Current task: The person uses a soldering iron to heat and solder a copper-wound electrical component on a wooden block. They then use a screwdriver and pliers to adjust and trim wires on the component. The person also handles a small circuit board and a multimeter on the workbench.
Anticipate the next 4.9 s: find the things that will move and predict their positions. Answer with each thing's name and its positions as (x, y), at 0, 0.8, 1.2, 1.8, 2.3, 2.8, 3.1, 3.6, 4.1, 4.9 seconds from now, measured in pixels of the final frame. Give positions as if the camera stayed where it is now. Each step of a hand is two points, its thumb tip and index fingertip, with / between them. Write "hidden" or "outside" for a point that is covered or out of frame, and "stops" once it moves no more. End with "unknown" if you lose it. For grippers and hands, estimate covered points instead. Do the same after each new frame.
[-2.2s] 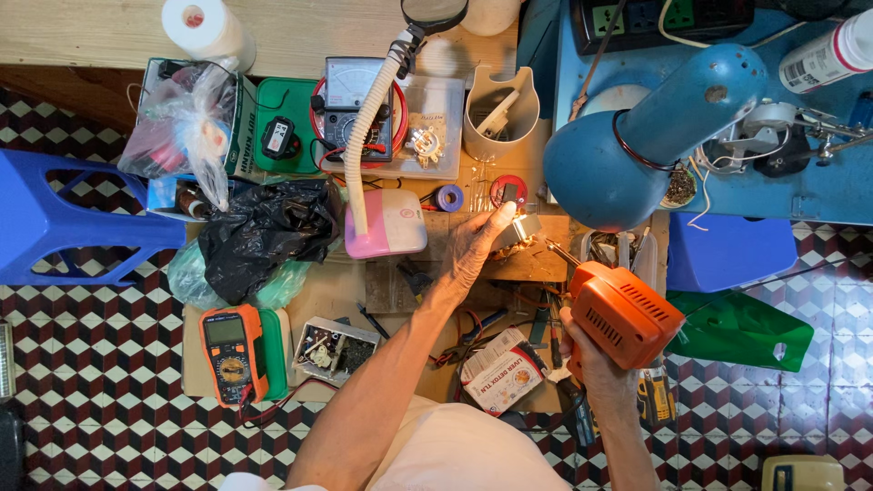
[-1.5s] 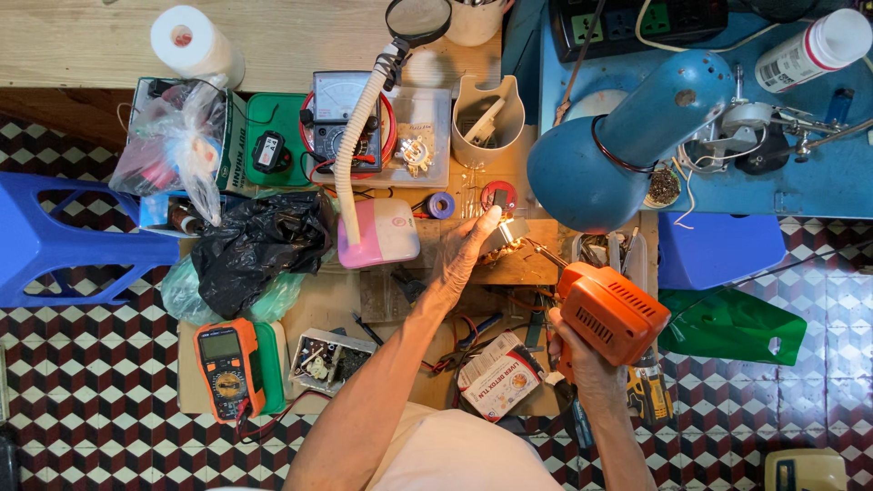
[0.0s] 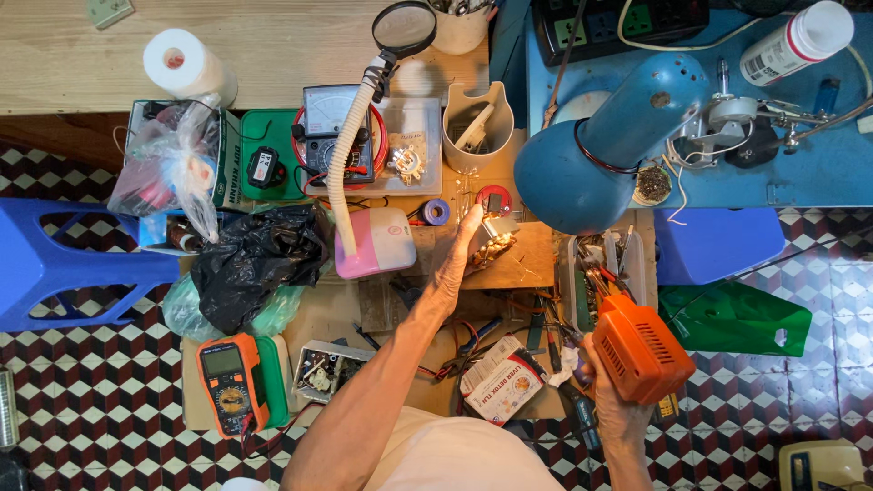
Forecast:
orange soldering gun: (638, 351) (638, 333) (606, 312) (621, 299) (632, 300) stops
white and red cardboard box: (502, 381) (502, 381) (502, 381) (502, 381) (502, 381) (515, 381) (507, 379) (514, 381) (508, 379) (469, 359)
left hand: (476, 217)/(482, 216) (470, 213)/(530, 236) (474, 218)/(534, 245) (475, 206)/(515, 222) (474, 221)/(505, 230) (459, 256)/(479, 240) (472, 249)/(489, 236) (494, 237)/(502, 223) (495, 230)/(503, 222) (493, 236)/(506, 230)
right hand: (591, 348)/(597, 347) (619, 345)/(646, 335) (612, 329)/(649, 310) (618, 324)/(663, 305) (634, 345)/(648, 333) (543, 379)/(572, 361) (541, 383)/(569, 363) (570, 406)/(582, 387) (522, 372)/(554, 359) (459, 411)/(463, 391)

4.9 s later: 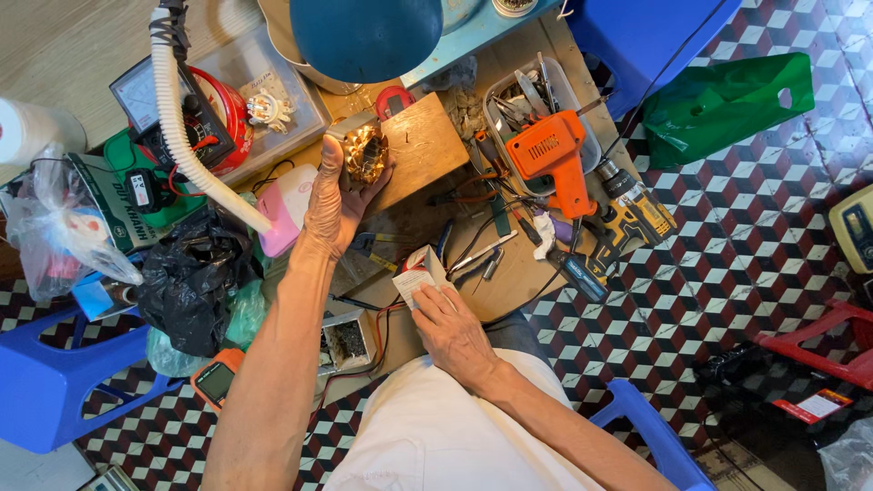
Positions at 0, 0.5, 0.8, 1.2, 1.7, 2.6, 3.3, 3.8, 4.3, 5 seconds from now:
orange soldering gun: (550, 150) (550, 150) (550, 150) (550, 150) (550, 150) (622, 151) (570, 114) (569, 107) (572, 101) (572, 101)
white and red cardboard box: (421, 280) (424, 277) (444, 292) (443, 279) (503, 269) (513, 270) stops
right hand: (423, 331)/(416, 312) (431, 329)/(427, 302) (455, 308)/(490, 259) (435, 312)/(472, 253) (529, 237)/(559, 205) (607, 199)/(631, 207) (568, 149)/(602, 121) (562, 146)/(608, 127) (559, 174)/(565, 168) (515, 185)/(543, 158)

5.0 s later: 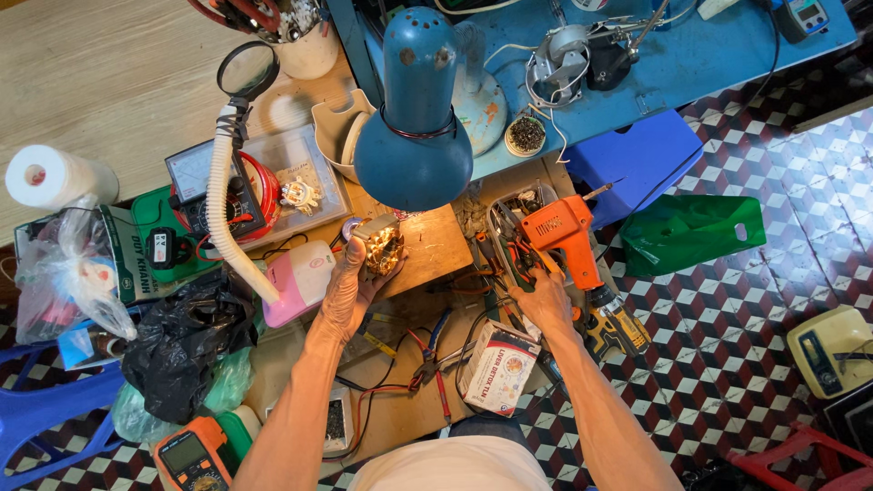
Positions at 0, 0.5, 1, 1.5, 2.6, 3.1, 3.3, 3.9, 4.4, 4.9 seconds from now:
copper-wound motor stator: (379, 247) (381, 246) (386, 241) (395, 233) (389, 211) (388, 213) (389, 213) stops
green-handled utility knife: (514, 263) (517, 264) (531, 288) (534, 313) (479, 251) stops
left hand: (354, 247)/(384, 234) (358, 246)/(385, 231) (364, 247)/(383, 227) (406, 247)/(395, 214) (381, 211)/(392, 197) (375, 217)/(393, 198) (377, 216)/(391, 198) (394, 217)/(399, 202) stops
right hand: (507, 288)/(534, 266) (516, 285)/(533, 270) (548, 293)/(532, 296) (519, 288)/(510, 261) (454, 209)/(446, 218) (447, 216)/(442, 231) (447, 217)/(442, 231) (448, 218)/(435, 225) stops

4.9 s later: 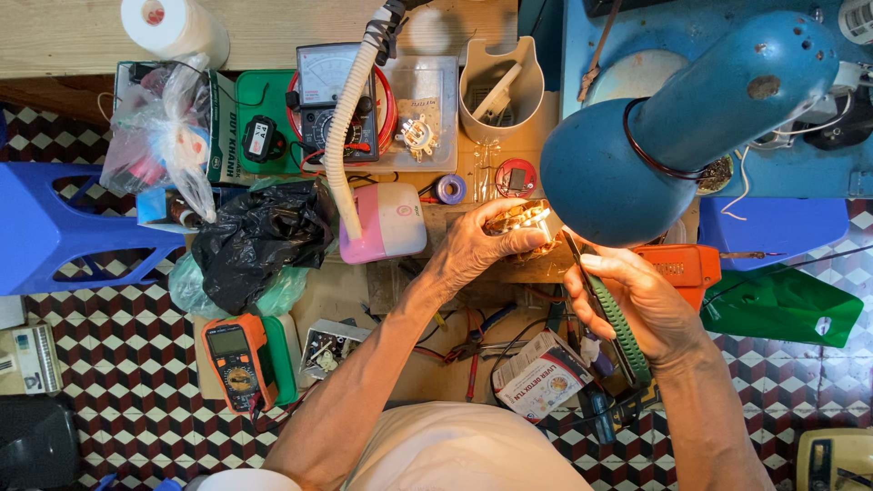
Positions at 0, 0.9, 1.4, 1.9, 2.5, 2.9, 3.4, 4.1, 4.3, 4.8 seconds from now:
copper-wound motor stator: (525, 228) (524, 233) (527, 235) (526, 240) (525, 243) stops
green-handled utility knife: (611, 316) (609, 320) (606, 319) (607, 324) (607, 329) (605, 330) (608, 330) (612, 329) (615, 331) (616, 338)
left hand: (538, 238)/(535, 207) (536, 241)/(531, 208) (529, 241)/(527, 216) (530, 246)/(526, 219) (538, 254)/(530, 217) (537, 255)/(530, 220) (538, 255)/(532, 220) (538, 251)/(536, 222) stops
right hand: (593, 256)/(569, 249) (591, 260)/(563, 239) (594, 261)/(563, 236) (587, 268)/(560, 240) (581, 274)/(559, 247) (579, 274)/(559, 248) (586, 272)/(562, 247) (594, 272)/(568, 244) (593, 277)/(568, 251) (588, 280)/(567, 252)

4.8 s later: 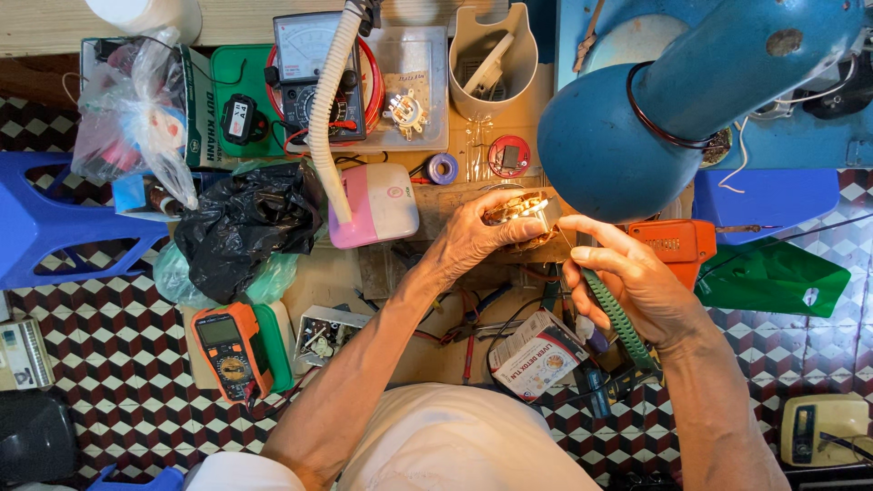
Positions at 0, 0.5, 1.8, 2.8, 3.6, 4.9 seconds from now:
left hand: (535, 227)/(533, 198) (536, 229)/(535, 200) (535, 229)/(535, 200) (537, 228)/(536, 199) (537, 228)/(536, 201) (498, 182)/(526, 190)
right hand: (583, 250)/(562, 223) (582, 250)/(562, 224) (582, 251)/(562, 224) (582, 253)/(561, 226) (584, 252)/(562, 227) (602, 255)/(575, 224)

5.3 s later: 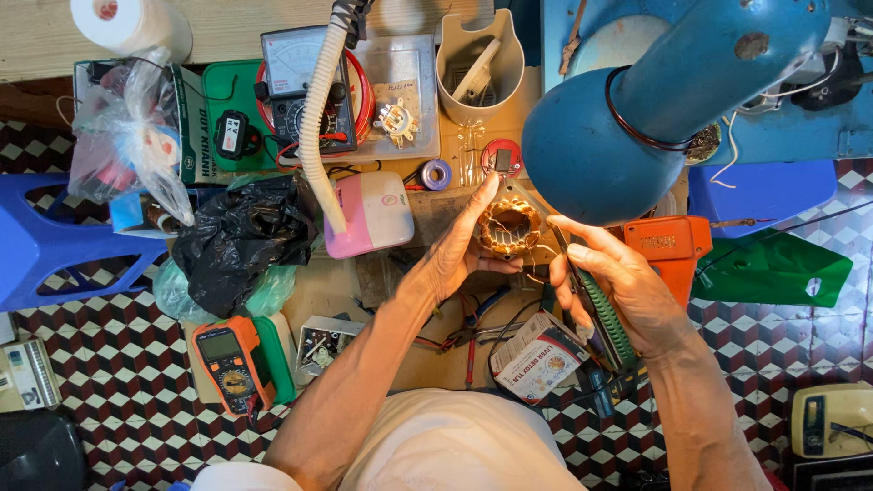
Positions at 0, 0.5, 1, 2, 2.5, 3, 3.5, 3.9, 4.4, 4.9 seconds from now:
copper-wound motor stator: (509, 225) (507, 220) (501, 221) (508, 234) (525, 243) (535, 249) (537, 239) (530, 232) stops
green-handled utility knife: (597, 306) (594, 300) (588, 303) (580, 332) (552, 297) (564, 303) (581, 274) (578, 263) (577, 249) (582, 394)
left hand: (484, 179)/(522, 202) (484, 174)/(522, 205) (480, 172)/(523, 229) (472, 202)/(523, 221) (484, 238)/(526, 223) (477, 235)/(530, 221) (496, 231)/(499, 217) (494, 235)/(493, 217) (494, 239)/(487, 221) (499, 229)/(499, 209)
right hand: (578, 248)/(552, 220) (572, 242)/(556, 237) (563, 242)/(545, 242) (558, 283)/(579, 256) (503, 277)/(580, 241) (507, 289)/(592, 236) (532, 284)/(586, 204) (538, 274)/(565, 183) (545, 270)/(562, 197) (568, 382)/(563, 349)

